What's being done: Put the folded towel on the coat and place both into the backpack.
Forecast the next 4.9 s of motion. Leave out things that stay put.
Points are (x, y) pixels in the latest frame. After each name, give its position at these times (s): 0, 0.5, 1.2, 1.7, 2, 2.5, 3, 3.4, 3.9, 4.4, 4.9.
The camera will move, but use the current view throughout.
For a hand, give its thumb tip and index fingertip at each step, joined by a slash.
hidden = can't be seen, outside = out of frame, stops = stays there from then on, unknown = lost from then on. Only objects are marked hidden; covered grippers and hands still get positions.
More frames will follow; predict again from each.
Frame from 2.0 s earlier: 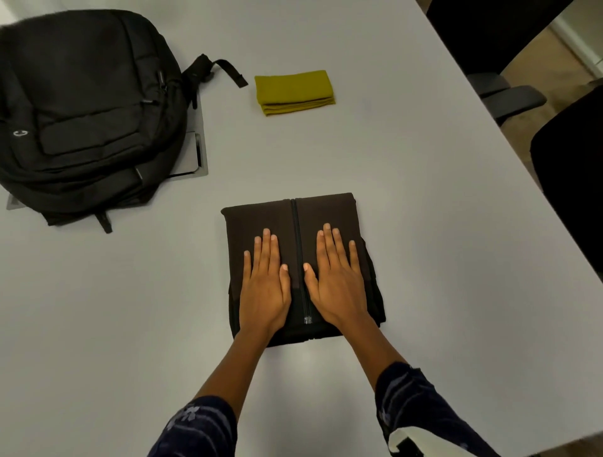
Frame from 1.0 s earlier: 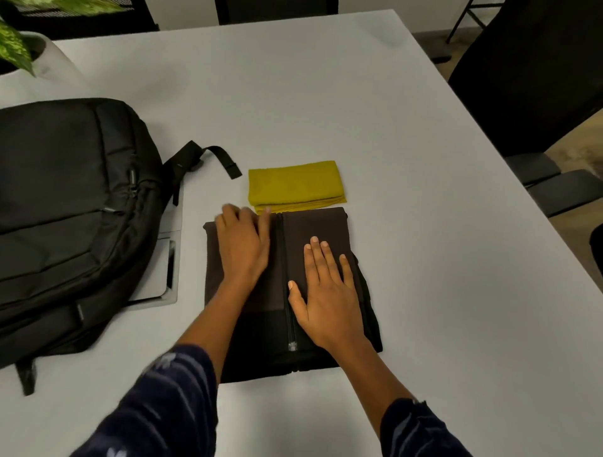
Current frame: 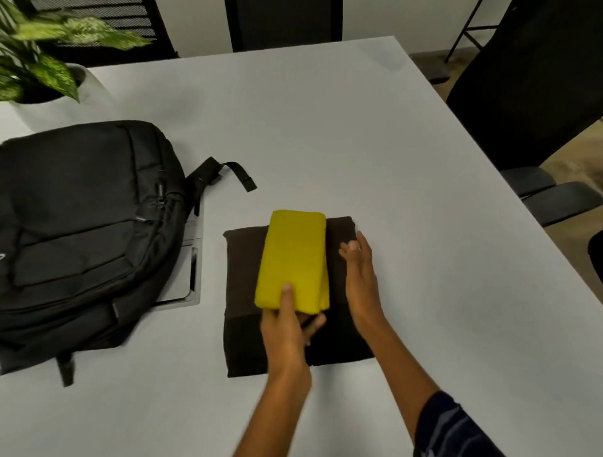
folded yellow towel: (294, 261) (301, 288) (308, 287) stops
black backpack: (85, 236) (85, 236) (85, 236) (85, 236) (85, 236) (85, 236) (85, 236) (85, 236) (79, 236) (79, 283) (93, 375)
left hand: (294, 284)/(289, 286) (294, 284)/(289, 253) (311, 326)/(289, 258) (298, 343)/(291, 258) (290, 352)/(287, 260) (286, 350)/(287, 259) (283, 345)/(267, 270) (103, 312)/(85, 283) (49, 318)/(61, 296) (51, 386)/(65, 357) outside
right hand: (349, 245)/(355, 229) (292, 273)/(305, 235) (297, 265)/(315, 229) (301, 270)/(319, 233) (284, 296)/(295, 258) (284, 287)/(303, 252) (289, 275)/(320, 245) (242, 313)/(275, 277) (240, 320)/(270, 269) (206, 349)/(217, 291) outside

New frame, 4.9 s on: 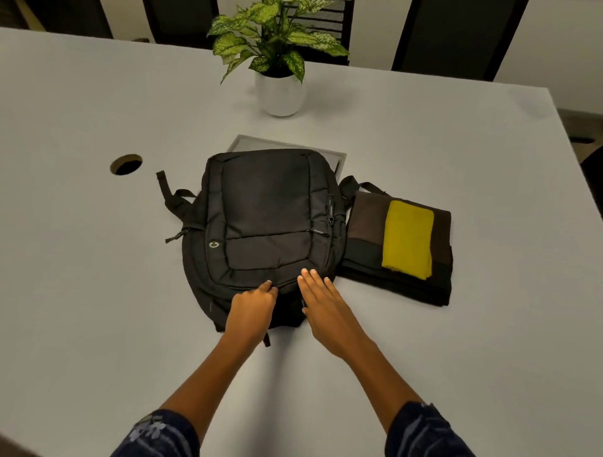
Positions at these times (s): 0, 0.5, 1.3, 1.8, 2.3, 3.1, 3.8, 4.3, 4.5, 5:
black backpack: (265, 236) (247, 284) (242, 287) (243, 288) (238, 291) (231, 298) (240, 292) (234, 287) (230, 286) (224, 286)
left hand: (266, 298)/(274, 282) (243, 448)/(250, 389) (138, 311)/(145, 290) (144, 293)/(142, 291) (137, 328)/(137, 333) (150, 376)/(156, 375) (170, 357)/(169, 366) (151, 346)/(149, 347) (141, 342)/(137, 345) (245, 372)/(253, 332)
right hand: (302, 304)/(299, 270) (278, 378)/(267, 336) (241, 373)/(251, 335) (238, 372)/(251, 336) (228, 380)/(252, 340) (153, 353)/(166, 383) (168, 379)/(162, 399) (263, 382)/(268, 392) (289, 373)/(298, 378) (282, 376)/(286, 374)

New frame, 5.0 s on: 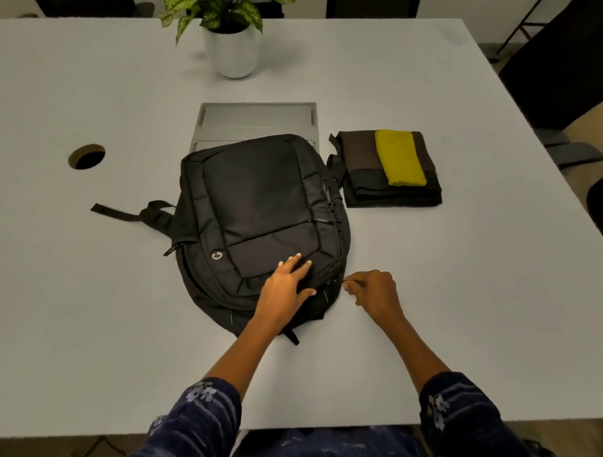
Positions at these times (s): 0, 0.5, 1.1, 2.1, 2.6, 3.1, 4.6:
folded black and brown coat: (388, 168) (388, 168) (388, 168) (388, 168) (388, 168) (388, 168) (417, 75)
folded yellow towel: (399, 157) (399, 157) (399, 157) (399, 157) (399, 157) (399, 157) (418, 131)
black backpack: (262, 233) (265, 228) (271, 218) (300, 200) (309, 185) (302, 191) (290, 168)
left hand: (314, 288)/(307, 258) (302, 266)/(303, 262) (292, 226)/(293, 219) (296, 169)/(291, 164) (329, 191)/(325, 191) (320, 212)/(314, 223) (254, 83)/(253, 92)
right hand: (346, 280)/(346, 280) (356, 253)/(358, 253) (368, 196)/(366, 197) (369, 196)/(388, 139) (378, 212)/(377, 155) (378, 206)/(378, 153) (390, 114)/(395, 107)

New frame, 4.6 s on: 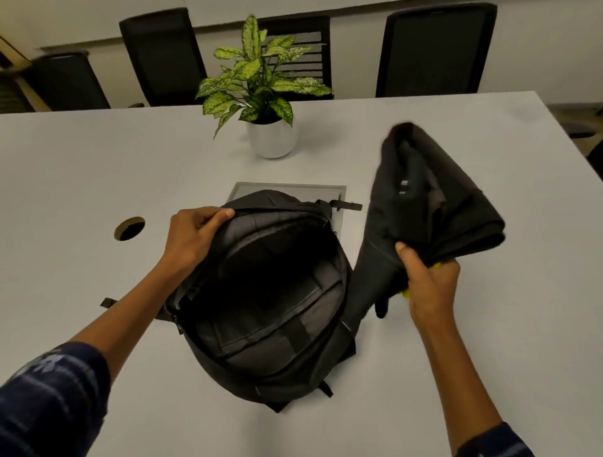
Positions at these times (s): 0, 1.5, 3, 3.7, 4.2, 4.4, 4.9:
folded black and brown coat: (424, 207) (265, 316) (286, 338) hidden hidden hidden hidden
folded yellow towel: (422, 280) (268, 288) (272, 315) hidden hidden hidden hidden
black backpack: (264, 297) (225, 301) (253, 314) (265, 302) stops
left hand: (229, 207)/(234, 211) (194, 203)/(204, 199) (227, 273)/(228, 272) (292, 357)/(285, 306) (309, 335)/(299, 297) (317, 338)/(303, 300) (316, 342)/(300, 303)
right hand: (391, 245)/(397, 239) (232, 313)/(248, 271) (346, 287)/(343, 278) (342, 254)/(330, 246) (343, 255)/(345, 256) (345, 256)/(347, 258) (364, 275)/(366, 275)

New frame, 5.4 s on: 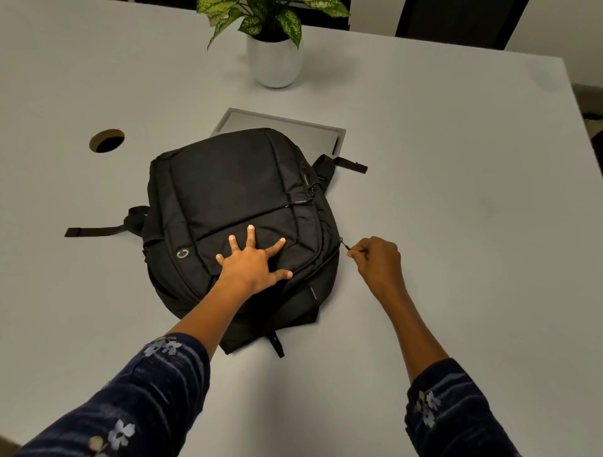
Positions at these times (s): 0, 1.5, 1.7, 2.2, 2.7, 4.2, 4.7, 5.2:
black backpack: (240, 231) (235, 265) (234, 267) (244, 265) (245, 268) stops
left hand: (292, 272)/(282, 237) (299, 345)/(306, 357) (301, 345)/(308, 358) (283, 343)/(286, 356) (295, 347)/(297, 352) (249, 352)/(251, 352) (219, 352)/(222, 355) (187, 335)/(195, 336)
right hand: (351, 248)/(353, 251) (314, 344)/(309, 352) (309, 304)/(308, 322) (316, 303)/(321, 310) (296, 324)/(304, 337) (305, 376)/(288, 342) (241, 354)/(244, 313) (243, 347)/(240, 313)

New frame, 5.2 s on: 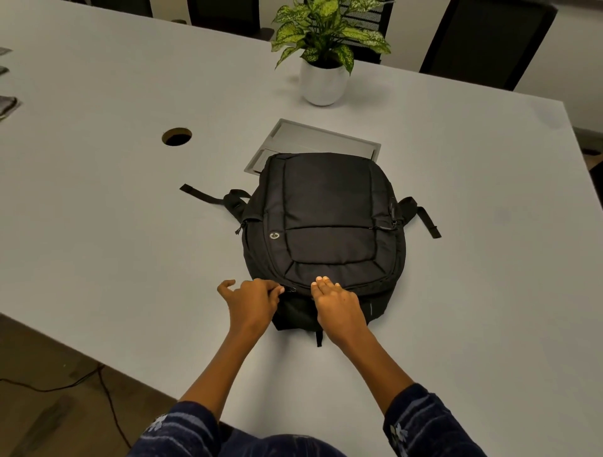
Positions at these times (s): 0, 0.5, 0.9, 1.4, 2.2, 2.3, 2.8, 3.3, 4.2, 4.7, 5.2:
black backpack: (325, 236) (322, 236) (320, 237) (317, 236) (317, 235) (316, 236) (319, 241) (320, 220) (320, 170) (319, 152) (318, 140)
left hand: (278, 279)/(279, 284) (262, 285)/(265, 284) (257, 281)/(261, 285) (236, 254)/(238, 255) (233, 230)/(232, 227) (247, 228)/(241, 217) (318, 332)/(319, 257) (314, 301)/(315, 232) (309, 235)/(313, 177) (306, 210)/(312, 156) (303, 194)/(310, 142)
right hand: (315, 297)/(312, 271) (285, 297)/(290, 263) (290, 298)/(282, 268) (292, 290)/(283, 265) (292, 318)/(288, 291) (291, 314)/(291, 279) (349, 328)/(359, 250) (342, 297)/(338, 223) (332, 230)/(334, 169) (326, 207)/(330, 149) (323, 192)/(327, 138)

